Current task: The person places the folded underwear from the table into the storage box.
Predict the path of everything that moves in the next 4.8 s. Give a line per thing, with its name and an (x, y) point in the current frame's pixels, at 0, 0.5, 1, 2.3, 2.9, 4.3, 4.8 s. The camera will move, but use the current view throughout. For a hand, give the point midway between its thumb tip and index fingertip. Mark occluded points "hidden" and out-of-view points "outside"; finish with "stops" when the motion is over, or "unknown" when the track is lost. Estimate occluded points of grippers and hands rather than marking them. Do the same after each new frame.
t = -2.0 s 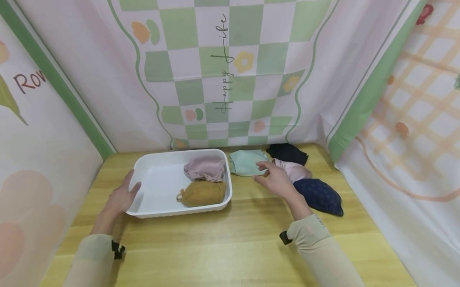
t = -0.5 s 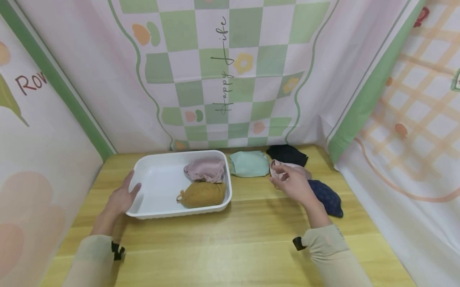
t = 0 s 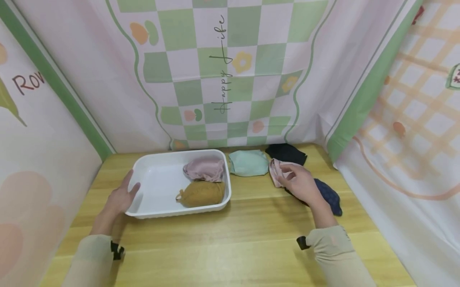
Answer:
navy blue folded bra: (326, 196) (326, 196) (326, 196) (326, 196) (311, 195) stops
right hand: (288, 171) (293, 173) (301, 175) (318, 182) (324, 184) (328, 196) (328, 198)

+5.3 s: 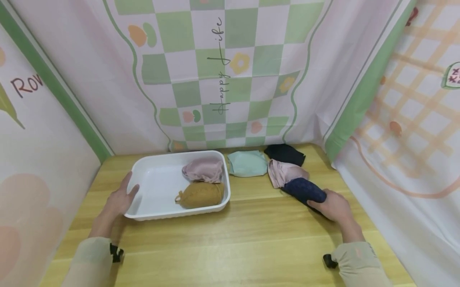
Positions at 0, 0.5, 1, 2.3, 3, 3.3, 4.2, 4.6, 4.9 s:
navy blue folded bra: (307, 192) (306, 190) (304, 186) (279, 171) (267, 170) (260, 170) (246, 170) (238, 170) (234, 170)
right hand: (323, 199) (321, 196) (318, 191) (290, 172) (280, 174) (274, 174) (261, 176) (255, 175) (251, 177)

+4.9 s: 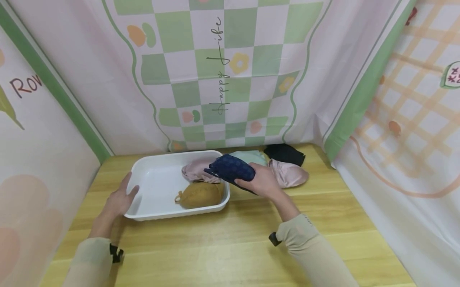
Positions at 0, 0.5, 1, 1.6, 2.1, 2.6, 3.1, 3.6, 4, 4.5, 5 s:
navy blue folded bra: (234, 170) (226, 171) (217, 172) (208, 173) (199, 177) (194, 181) (193, 186) (195, 194) (198, 194) stops
right hand: (251, 177) (243, 177) (236, 178) (228, 179) (219, 181) (214, 183) (209, 185) (211, 189) (215, 185) (219, 178) (225, 174)

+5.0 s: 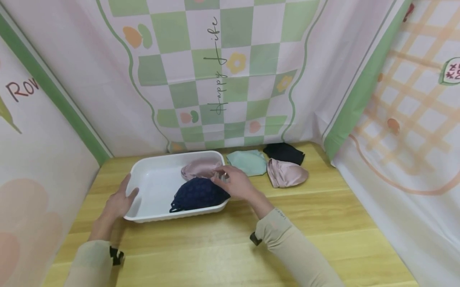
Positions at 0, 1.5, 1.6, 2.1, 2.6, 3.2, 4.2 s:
right hand: (224, 175) (245, 168) (246, 168) (252, 166) (256, 164) (265, 161) (281, 158)

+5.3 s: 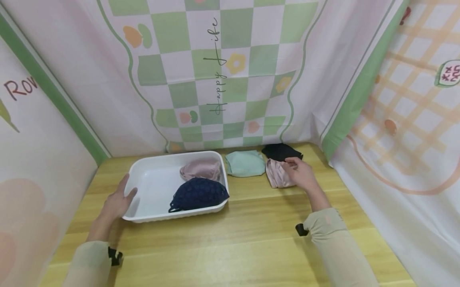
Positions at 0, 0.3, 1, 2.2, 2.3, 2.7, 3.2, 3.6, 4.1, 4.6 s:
light pink satin folded bra: (280, 175) (280, 175) (280, 175) (281, 173) (281, 173) (281, 174) (279, 173) (278, 170) (273, 162) (269, 159)
right hand: (294, 161) (295, 162) (296, 167) (296, 175) (296, 175) (296, 176) (294, 176) (294, 175) (290, 170) (283, 165)

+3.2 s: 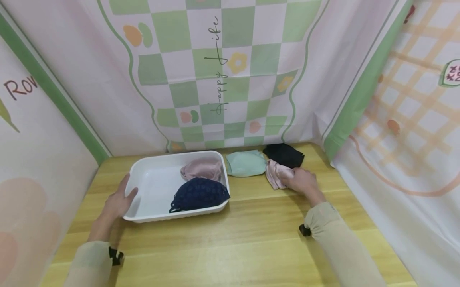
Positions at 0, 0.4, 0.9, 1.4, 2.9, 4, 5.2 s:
light pink satin folded bra: (281, 175) (280, 171) (275, 163) (268, 160) (247, 158) (243, 158) (224, 160)
right hand: (296, 177) (295, 175) (291, 170) (284, 166) (264, 162) (260, 161) (242, 163)

